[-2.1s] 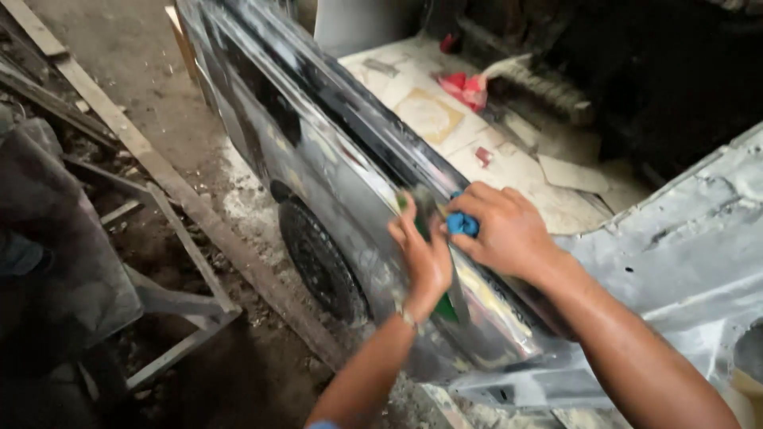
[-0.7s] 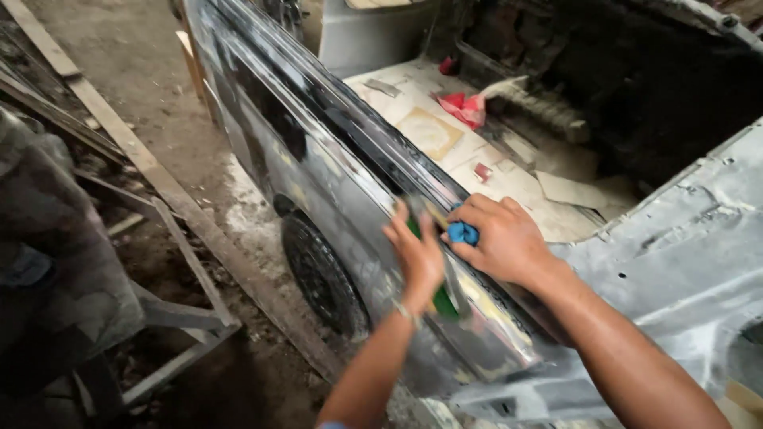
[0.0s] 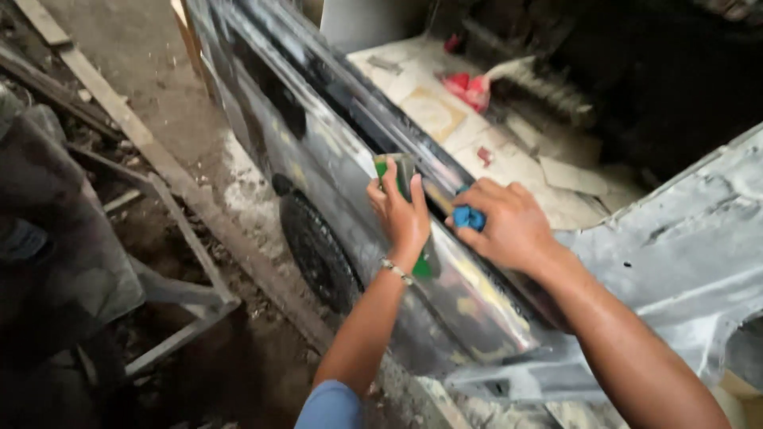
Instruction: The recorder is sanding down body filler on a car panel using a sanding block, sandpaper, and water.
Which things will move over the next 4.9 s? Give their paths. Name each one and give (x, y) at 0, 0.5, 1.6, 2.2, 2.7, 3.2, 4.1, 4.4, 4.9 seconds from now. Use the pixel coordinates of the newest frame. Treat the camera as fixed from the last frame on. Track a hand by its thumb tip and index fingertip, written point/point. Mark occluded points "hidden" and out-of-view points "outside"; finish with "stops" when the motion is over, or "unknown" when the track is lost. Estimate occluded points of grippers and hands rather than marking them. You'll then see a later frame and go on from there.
green sanding block with sandpaper: (408, 217) (409, 215) (411, 218) (403, 204) (425, 232) (409, 203) (446, 251) (431, 237) (487, 304)
blue cloth: (467, 216) (467, 220) (467, 214) (469, 214) (469, 215) (473, 213) (509, 189) (511, 193) (571, 209)
left hand: (417, 179)/(388, 161) (419, 178)/(393, 161) (418, 174)/(390, 156) (406, 161)/(378, 146) (436, 195)/(405, 174) (413, 159)/(385, 145) (465, 218)/(433, 189) (449, 201)/(417, 180) (505, 269)/(462, 241)
right hand: (453, 228)/(459, 212) (455, 232)/(457, 213) (452, 227)/(457, 206) (455, 226)/(458, 207) (455, 228)/(460, 208) (458, 223)/(461, 204) (488, 185)/(492, 172) (494, 184)/(496, 172) (563, 197)/(557, 188)

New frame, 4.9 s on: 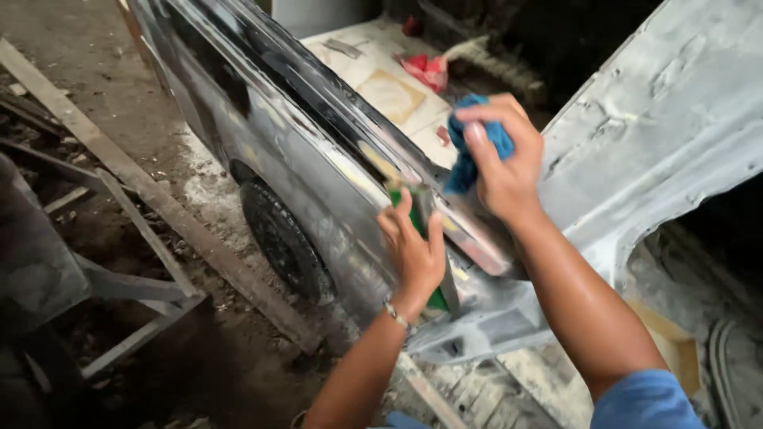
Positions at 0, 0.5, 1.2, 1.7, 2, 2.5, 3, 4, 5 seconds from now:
green sanding block with sandpaper: (423, 248) (455, 271) (487, 291) (511, 339) (502, 322) (475, 274) (492, 289) (457, 258) (470, 274)
blue cloth: (477, 141) (628, 273) (631, 275) (554, 247) (544, 240) (552, 235) (554, 236) (554, 246) (549, 246)
left hand: (439, 215)/(400, 191) (464, 234)/(427, 211) (485, 242)/(445, 224) (508, 277)/(471, 251) (502, 269)/(464, 247) (485, 238)/(450, 217) (503, 250)/(468, 230) (454, 211)/(419, 199) (466, 221)/(428, 207)
right hand: (468, 129)/(465, 123) (599, 273)/(608, 257) (599, 279)/(612, 265) (546, 259)/(566, 240) (537, 252)/(554, 234) (537, 249)/(557, 234) (541, 249)/(557, 233) (538, 251)/(554, 236) (532, 253)/(546, 239)

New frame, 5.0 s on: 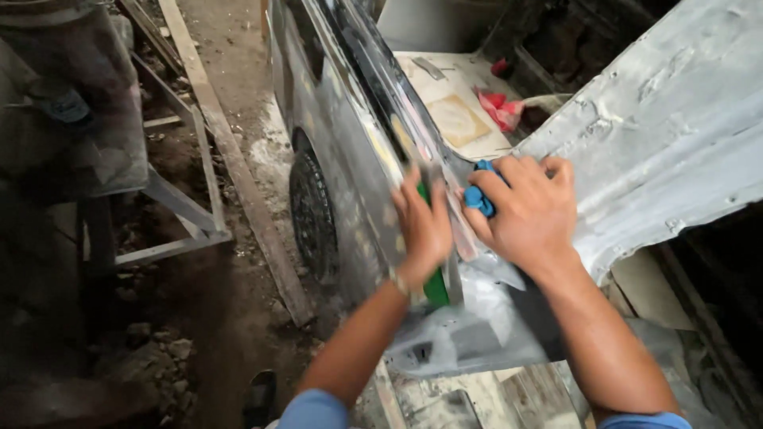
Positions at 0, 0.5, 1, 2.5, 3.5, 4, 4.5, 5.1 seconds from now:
green sanding block with sandpaper: (432, 237) (421, 222) (356, 172) (355, 266) (386, 215) (370, 156) (360, 172) (327, 203)
blue cloth: (479, 194) (474, 198) (411, 146) (433, 217) (441, 154) hidden hidden (433, 224)
left hand: (441, 186)/(413, 168) (433, 172)/(408, 156) (365, 135)/(357, 124) (371, 221)/(366, 211) (409, 185)/(394, 171) (395, 141)/(365, 120) (396, 159)/(383, 132) (356, 213)/(359, 181)
right hand: (465, 198)/(477, 186) (459, 201)/(471, 185) (392, 186)/(404, 158) (441, 238)/(436, 215) (431, 156)/(430, 141) (372, 100)/(393, 104) (384, 134)/(378, 111) (429, 250)/(413, 219)

